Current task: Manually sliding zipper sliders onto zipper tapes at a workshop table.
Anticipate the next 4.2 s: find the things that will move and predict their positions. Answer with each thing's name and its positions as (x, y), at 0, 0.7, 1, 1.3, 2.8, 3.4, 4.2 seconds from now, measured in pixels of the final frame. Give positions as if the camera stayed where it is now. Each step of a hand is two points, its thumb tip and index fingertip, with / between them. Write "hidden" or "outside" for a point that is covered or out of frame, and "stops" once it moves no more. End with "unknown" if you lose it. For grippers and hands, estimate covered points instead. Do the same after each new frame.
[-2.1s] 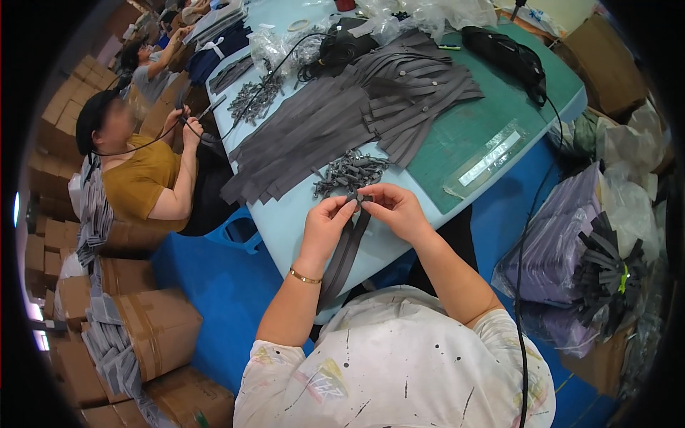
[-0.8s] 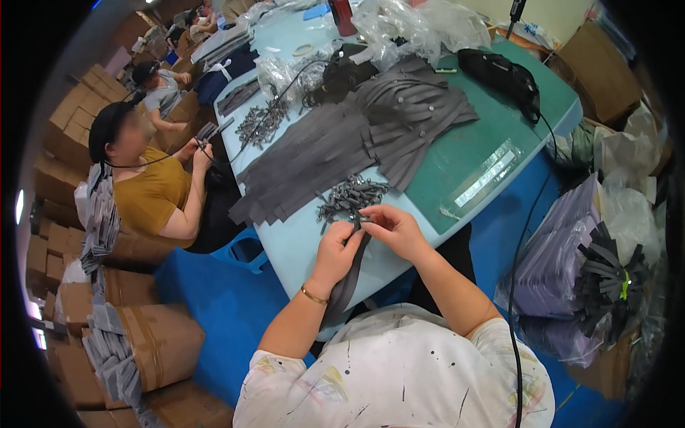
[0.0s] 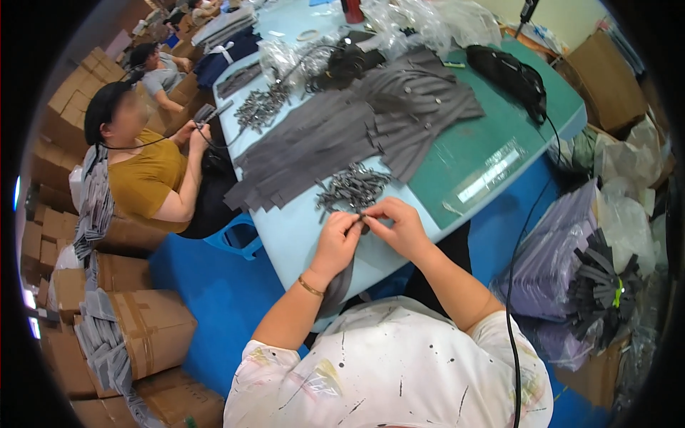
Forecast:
gray zipper tape: (341, 280) (344, 283) (343, 281) (343, 283) (346, 279) (350, 261) (423, 114)
gray zipper slider: (362, 215) (366, 221) (363, 220) (366, 218) (383, 229) hidden hidden
left hand: (360, 224)/(361, 224) (364, 231)/(366, 229) (363, 231)/(362, 231) (366, 229)/(366, 230) (384, 239)/(383, 235) (374, 232)/(373, 229) (391, 127)/(377, 104)
right hand: (369, 221)/(367, 212) (373, 227)/(371, 218) (372, 225)/(369, 217) (372, 224)/(370, 217) (387, 231)/(384, 230) (378, 223)/(374, 218) (474, 108)/(488, 107)

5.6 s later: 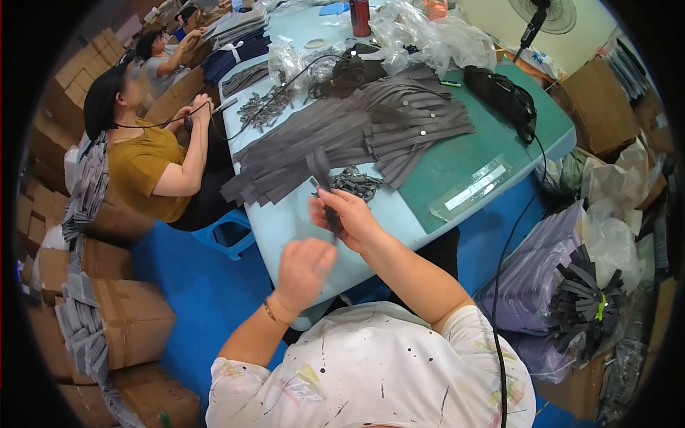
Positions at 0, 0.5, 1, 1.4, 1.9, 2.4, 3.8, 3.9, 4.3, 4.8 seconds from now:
gray zipper tape: (327, 203) (323, 256) (336, 282) (315, 274) (332, 255) (353, 251) (350, 245) (348, 246) (330, 232) (331, 241)
gray zipper slider: hidden hidden hidden hidden (348, 203) (357, 206) (346, 200) (342, 196) (300, 157) (304, 174)
left hand: (323, 255)/(322, 246) (306, 208)/(316, 203) (338, 256)/(339, 255) (306, 231)/(314, 227) (316, 201)/(323, 202) (350, 210)/(356, 205) (342, 205)/(341, 193) (338, 205)/(338, 192) (298, 163)/(296, 153) (302, 179)/(301, 169)
right hand: (325, 191)/(312, 193) (323, 276)/(320, 270) (347, 254)/(344, 246) (341, 229)/(342, 223) (351, 205)/(351, 200) (362, 208)/(359, 198) (359, 204)/(361, 185) (353, 204)/(353, 188) (322, 171)/(320, 164) (310, 179)/(312, 176)

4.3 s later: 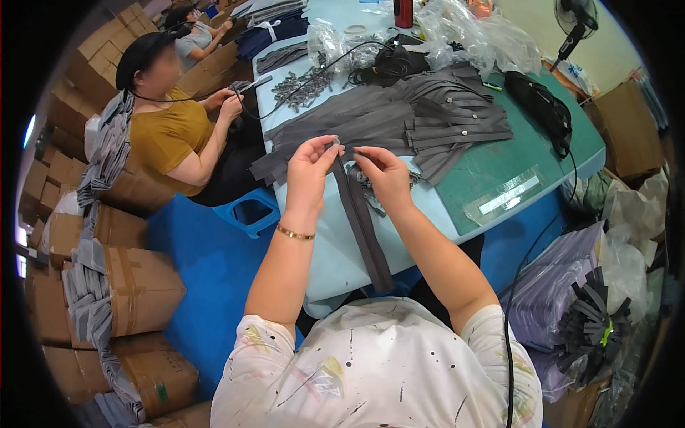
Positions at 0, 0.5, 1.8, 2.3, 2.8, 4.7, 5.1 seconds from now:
gray zipper tape: (361, 223) (359, 232) (370, 239) (369, 238) (371, 237) (362, 240) (372, 225)
gray zipper slider: (336, 142) (338, 160) (370, 175) (371, 178) (373, 175) (374, 175) hidden
left hand: (334, 148)/(333, 138) (335, 165)/(335, 155) (363, 181)/(366, 177) (364, 185)/(367, 180) (370, 182)/(374, 179) (373, 188)/(375, 186) (395, 187)/(395, 189)
right hand: (358, 159)/(356, 152) (344, 165)/(346, 163) (376, 182)/(371, 168) (377, 184)/(372, 172) (380, 181)/(374, 168) (378, 185)/(378, 178) (418, 161)/(414, 158)

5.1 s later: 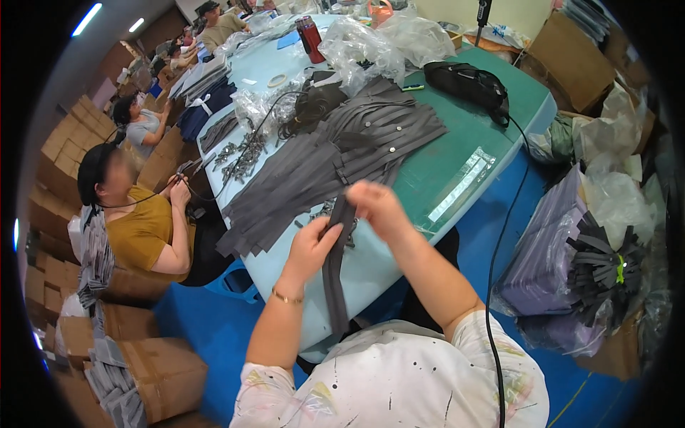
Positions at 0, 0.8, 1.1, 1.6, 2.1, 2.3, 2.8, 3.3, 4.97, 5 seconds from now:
gray zipper tape: (333, 267) (365, 151) hidden hidden hidden hidden hidden hidden hidden hidden
gray zipper tape: hidden hidden (297, 208) (278, 218) (303, 226) (309, 236) (329, 271) (327, 307) (336, 288) (336, 288)
left hand: (339, 227)/(342, 228) (295, 200)/(285, 195) (280, 218)/(274, 213) (257, 222)/(257, 221) (285, 271)/(281, 253) (303, 275)/(329, 262) (274, 265)/(287, 248) (316, 272)/(325, 268) (318, 252)/(321, 246) (318, 252)/(321, 246)
right hand: (351, 196)/(348, 194) (367, 190)/(371, 167) (344, 210)/(340, 199) (303, 221)/(300, 209) (316, 216)/(302, 207) (324, 235)/(304, 221) (352, 286)/(332, 274) (325, 270)/(315, 248) (329, 243)/(324, 235) (330, 242)/(325, 235)

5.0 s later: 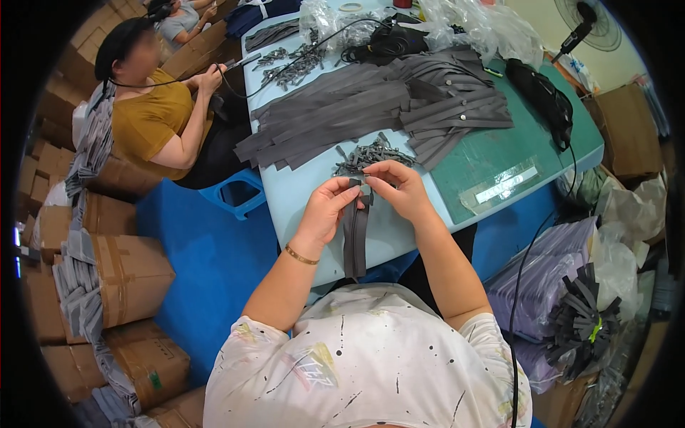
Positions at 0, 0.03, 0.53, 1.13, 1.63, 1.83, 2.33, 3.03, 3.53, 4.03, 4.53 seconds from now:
gray zipper slider: (364, 186) (364, 186) (362, 184) (362, 184) (359, 184) (356, 186) (364, 186) (352, 176) (344, 174) (352, 182) (354, 181)
left hand: (355, 188)/(359, 184) (355, 188)/(359, 183) (355, 189)/(356, 185) (355, 190)/(359, 187) (355, 189)/(360, 186) (353, 188)/(358, 185) (356, 191)/(360, 187) (346, 184)/(345, 167) (332, 176)/(336, 164) (343, 186)/(348, 173) (347, 186)/(349, 173)
right hand: (370, 183)/(367, 173) (370, 183)/(367, 173) (368, 186)/(364, 176) (369, 186)/(363, 178) (367, 188)/(361, 178) (363, 190)/(358, 178) (369, 187)/(364, 177) (358, 189)/(360, 172) (353, 177)/(351, 169) (355, 185)/(358, 183) (359, 187)/(361, 180)

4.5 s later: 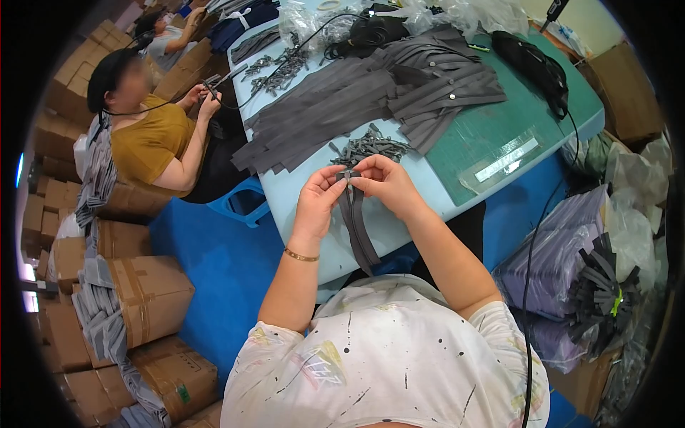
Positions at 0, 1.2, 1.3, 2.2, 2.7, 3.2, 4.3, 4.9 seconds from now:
left hand: (343, 181)/(344, 168) (349, 185)/(351, 182) (351, 187)/(352, 184) (350, 189)/(349, 186) (353, 189)/(348, 176) (359, 191)/(362, 192) (360, 190)/(368, 191) (360, 190)/(369, 190)

